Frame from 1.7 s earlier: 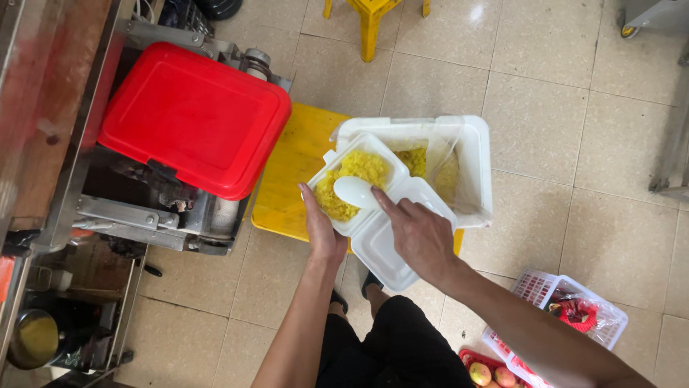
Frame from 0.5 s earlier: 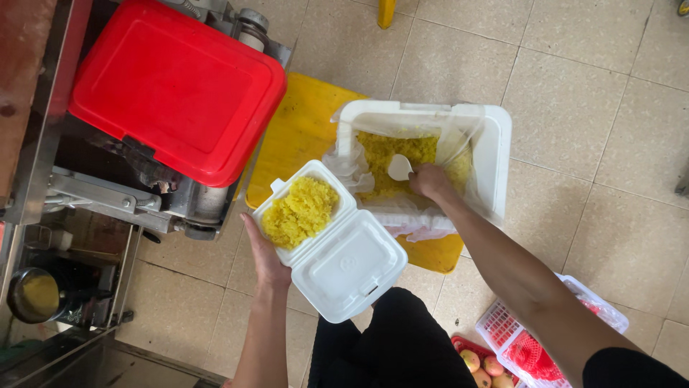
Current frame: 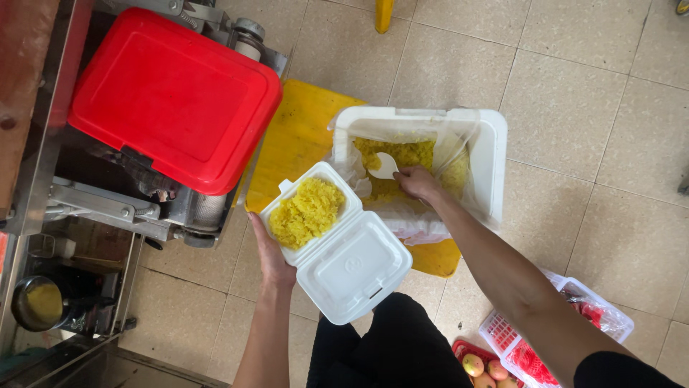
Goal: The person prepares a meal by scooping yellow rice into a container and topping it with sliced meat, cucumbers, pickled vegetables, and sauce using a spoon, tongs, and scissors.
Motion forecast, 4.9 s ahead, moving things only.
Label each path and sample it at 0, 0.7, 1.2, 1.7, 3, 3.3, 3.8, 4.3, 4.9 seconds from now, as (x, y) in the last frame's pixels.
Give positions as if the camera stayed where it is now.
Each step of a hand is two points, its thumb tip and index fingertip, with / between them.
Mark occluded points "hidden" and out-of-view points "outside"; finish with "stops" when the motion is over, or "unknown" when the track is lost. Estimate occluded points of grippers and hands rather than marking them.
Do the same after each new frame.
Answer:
white foam takeaway box: (331, 240) (326, 245) (332, 235) (399, 214) (246, 313) (276, 289) (297, 294) outside outside
white plastic rice paddle: (385, 167) (375, 149) (387, 156) (410, 163) hidden hidden hidden hidden hidden
red cooler lid: (175, 100) (175, 100) (175, 100) (175, 100) (230, 139) (425, 161) (425, 147) hidden hidden
left hand: (251, 216)/(277, 197) (246, 221)/(272, 202) (253, 211)/(286, 195) (329, 171)/(353, 157) (138, 338)/(182, 292) (167, 295)/(214, 251) (189, 333)/(230, 278) outside outside
right hand: (395, 174)/(395, 176) (382, 160)/(381, 158) (399, 168)/(393, 171) (430, 188)/(429, 168) (306, 136)/(308, 118) (500, 149)/(493, 137) (475, 146)/(526, 94) (196, 300)/(180, 293) outside

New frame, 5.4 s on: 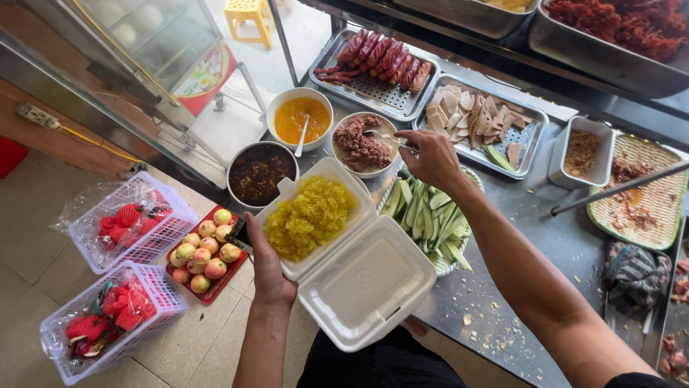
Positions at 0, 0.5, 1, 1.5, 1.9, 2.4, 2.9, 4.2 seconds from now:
white foam takeaway box: (338, 250) (339, 223) (337, 217) (337, 211) (340, 194) (383, 175) (383, 188) (447, 190)
long metal pate spoon: (394, 139) (387, 128) (395, 135) (396, 135) (407, 125) (407, 165) (422, 168) hidden
left hand: (248, 216)/(284, 198) (253, 202)/(288, 184) (254, 198)/(288, 182) (256, 194)/(290, 180) (261, 182)/(290, 169) (301, 156)/(331, 145) (289, 175)/(322, 165) (352, 177)/(385, 159)
right hand: (400, 149)/(394, 133) (395, 128)/(392, 124) (405, 133)/(400, 133) (409, 131)/(401, 133) (428, 121)/(417, 123) (433, 171)/(422, 172) (449, 174)/(437, 171) (438, 265)/(434, 243)

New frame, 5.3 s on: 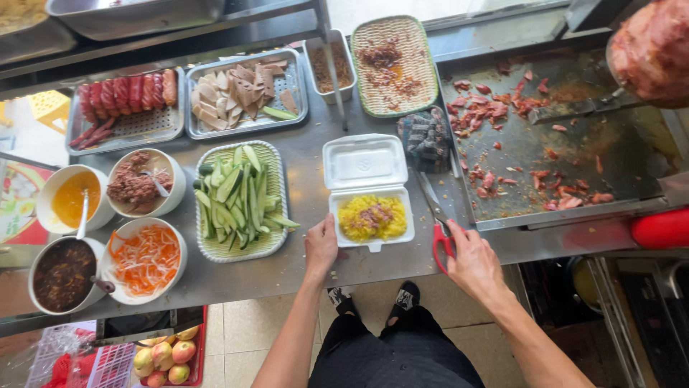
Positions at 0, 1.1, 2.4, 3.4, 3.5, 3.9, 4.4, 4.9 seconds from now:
red-handled scissors: (438, 221) (440, 220) (446, 252) hidden hidden hidden hidden hidden
cucumber slice: (279, 113) (298, 100) (379, 216) hidden hidden hidden hidden hidden
left hand: (332, 215)/(340, 222) (287, 94)/(287, 93) (357, 221)/(344, 220) outside/(34, 373) outside outside outside outside
right hand: (450, 257)/(452, 219) (432, 246)/(455, 226) (437, 270)/(460, 251) unknown

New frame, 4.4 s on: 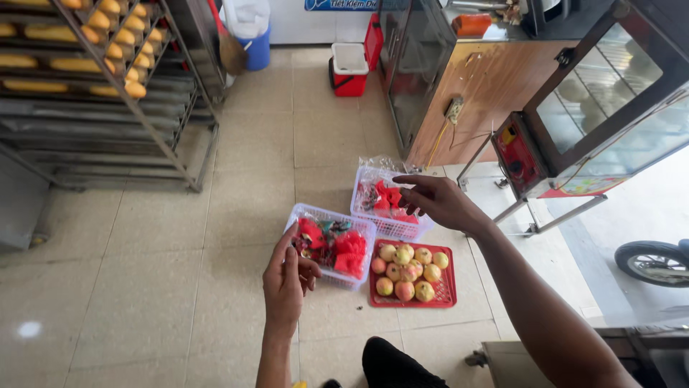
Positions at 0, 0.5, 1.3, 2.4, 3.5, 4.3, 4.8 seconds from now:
metal tongs: hidden outside outside (444, 208) outside outside outside
left hand: (293, 250)/(299, 229) (348, 84)/(345, 77) (425, 28)/(425, 12) (377, 251)/(398, 263) outside outside outside
right hand: (406, 192)/(397, 179) (394, 60)/(388, 57) (406, 47)/(412, 58) (416, 246)/(420, 253) outside outside outside

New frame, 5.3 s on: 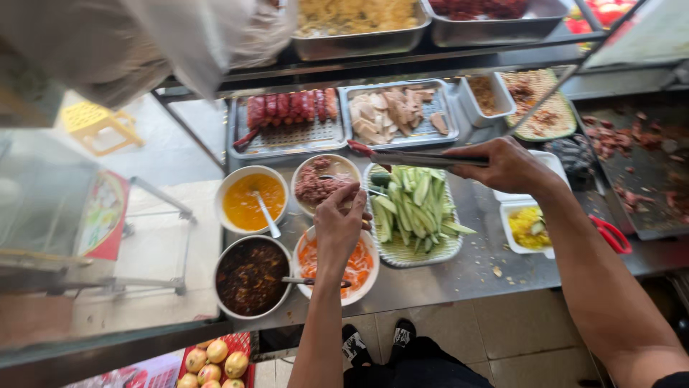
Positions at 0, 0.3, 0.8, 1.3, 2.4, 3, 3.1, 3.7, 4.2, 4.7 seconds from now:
white foam takeaway box: (533, 202) (533, 202) (533, 202) (533, 202) (533, 202) (502, 189) (500, 187) (529, 157) (556, 146) (578, 147)
red-handled scissors: (606, 231) (606, 231) (606, 231) (570, 210) (563, 263) (555, 210) (560, 208) (563, 233) stops
cucumber slice: (536, 203) (536, 203) (536, 203) (536, 203) (536, 203) (536, 203) (536, 203) (537, 169) (567, 156) (575, 160)
metal tongs: (428, 160) (554, 218) (612, 193) (623, 187) (623, 187) (623, 187) (623, 187) (623, 187) (595, 146) (650, 182)
red sausage strip: (362, 148) (490, 200) (518, 211) (514, 208) (511, 215) (515, 211) (515, 211) (533, 182) (563, 167) (578, 171)
bunch of roast meat shavings: hidden hidden hidden hidden hidden hidden hidden hidden (572, 127) (608, 159)
left hand: (362, 193)/(357, 182) (483, 197)/(474, 185) (507, 209)/(499, 205) (498, 204)/(492, 205) (500, 210)/(493, 212) (470, 206)/(464, 220) (470, 202)/(464, 214) (484, 174)/(492, 172) (515, 165)/(520, 160) (537, 163)/(546, 162)
right hand: (454, 173)/(445, 155) (601, 231)/(590, 212) (656, 215)/(652, 198) (571, 241)/(570, 212) (568, 262)/(537, 278) (548, 212)/(543, 207) (552, 211)/(543, 206) (609, 203)/(614, 193) (603, 160)/(606, 156) (682, 201)/(674, 180)

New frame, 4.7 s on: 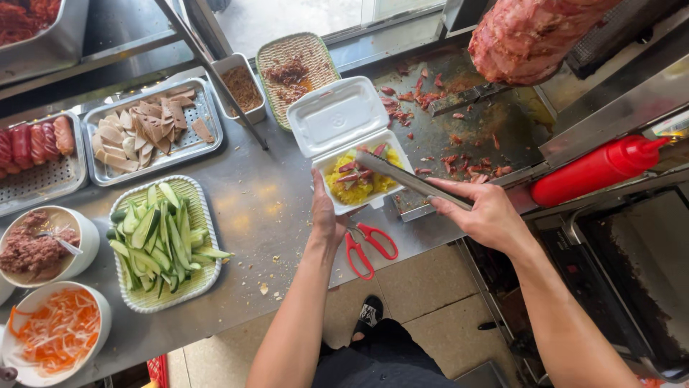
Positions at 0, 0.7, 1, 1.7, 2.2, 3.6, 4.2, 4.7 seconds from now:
white foam takeaway box: (349, 144) (315, 169) (307, 174) (125, 281) outside outside outside (42, 304)
cucumber slice: (335, 167) (344, 172) (340, 176) (183, 250) outside (25, 372) hidden hidden
metal tongs: (411, 181) (420, 137) (420, 167) (212, 309) (99, 299) outside (55, 347) outside
red sausage strip: (355, 172) (331, 193) (323, 202) (114, 338) outside outside hidden hidden
bunch of roast meat shavings: (363, 162) (331, 188) (323, 196) (156, 289) outside outside hidden hidden
bunch of pickled carrot and radish shreds: hidden hidden hidden hidden (64, 331) outside outside (69, 319)
left hand: (312, 171)/(339, 160) (278, 202)/(301, 183) (272, 211)/(297, 191) (80, 354)/(111, 308) outside outside outside outside/(14, 348)
right hand: (435, 203)/(433, 176) (428, 156)/(433, 136) (438, 188)/(438, 164) (250, 334)/(220, 302) (115, 311)/(108, 292) (31, 368)/(20, 340) (80, 378)/(83, 336) outside/(62, 387)

